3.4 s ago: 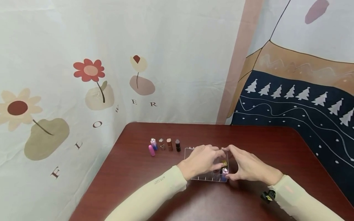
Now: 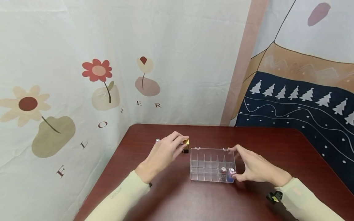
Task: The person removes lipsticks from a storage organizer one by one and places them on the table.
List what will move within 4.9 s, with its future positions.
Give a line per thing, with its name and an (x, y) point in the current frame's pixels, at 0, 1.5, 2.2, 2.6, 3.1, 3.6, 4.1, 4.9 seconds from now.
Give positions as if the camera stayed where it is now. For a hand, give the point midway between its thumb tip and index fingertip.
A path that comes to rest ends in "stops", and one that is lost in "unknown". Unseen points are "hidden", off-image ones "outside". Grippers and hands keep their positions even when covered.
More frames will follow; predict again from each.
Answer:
gold and black square lipstick: (186, 146) (168, 149) (165, 151) stops
left hand: (182, 143) (162, 146) (159, 148) (158, 148) (159, 145) (168, 145) (177, 151) (200, 159)

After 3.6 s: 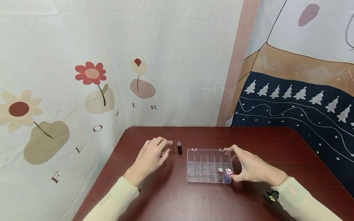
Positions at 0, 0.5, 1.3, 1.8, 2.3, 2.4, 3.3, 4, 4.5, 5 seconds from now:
clear and silver lipstick: (220, 174) (220, 174) (220, 174) (220, 174) (220, 174) (220, 174) (220, 173) (220, 171) (218, 169) (215, 167)
left hand: (164, 147) (174, 153) (196, 160) (210, 166) (216, 168) (218, 169) (219, 172) (219, 170) (216, 168) (212, 165)

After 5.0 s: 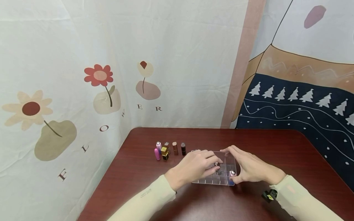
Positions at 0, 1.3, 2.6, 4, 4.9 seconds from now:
clear and silver lipstick: (218, 168) (196, 156) (180, 151) (175, 154) (174, 155)
left hand: (215, 166) (192, 153) (175, 147) (170, 151) (169, 151)

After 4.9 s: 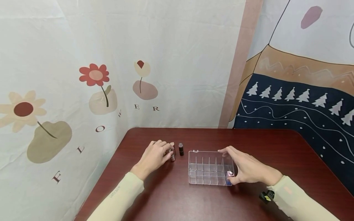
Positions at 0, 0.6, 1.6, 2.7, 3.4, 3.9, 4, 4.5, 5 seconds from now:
left hand: (167, 152) (168, 152) (179, 150) (208, 164) (222, 171) (225, 172) (226, 172) (227, 175) (227, 176)
right hand: (218, 167) (218, 167) (219, 166) (223, 166) stops

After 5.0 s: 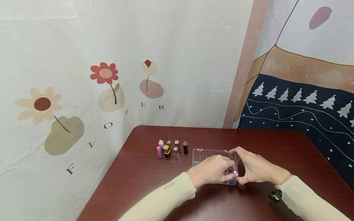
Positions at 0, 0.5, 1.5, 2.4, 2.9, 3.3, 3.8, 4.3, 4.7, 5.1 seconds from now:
pink and blue gradient lipstick: (234, 177) (234, 175) (233, 167) (211, 150) (197, 144) (189, 142) (185, 143) (185, 147) (185, 149) (185, 150)
left hand: (230, 175) (231, 173) (228, 165) (205, 149) (190, 143) (183, 141) (179, 142) (180, 145) (180, 147) (180, 148)

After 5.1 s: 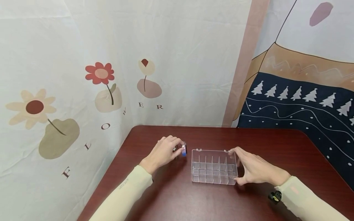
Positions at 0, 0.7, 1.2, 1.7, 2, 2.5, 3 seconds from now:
left hand: (179, 149) (178, 150) (178, 151) (178, 151) (178, 150) (177, 147) (171, 146)

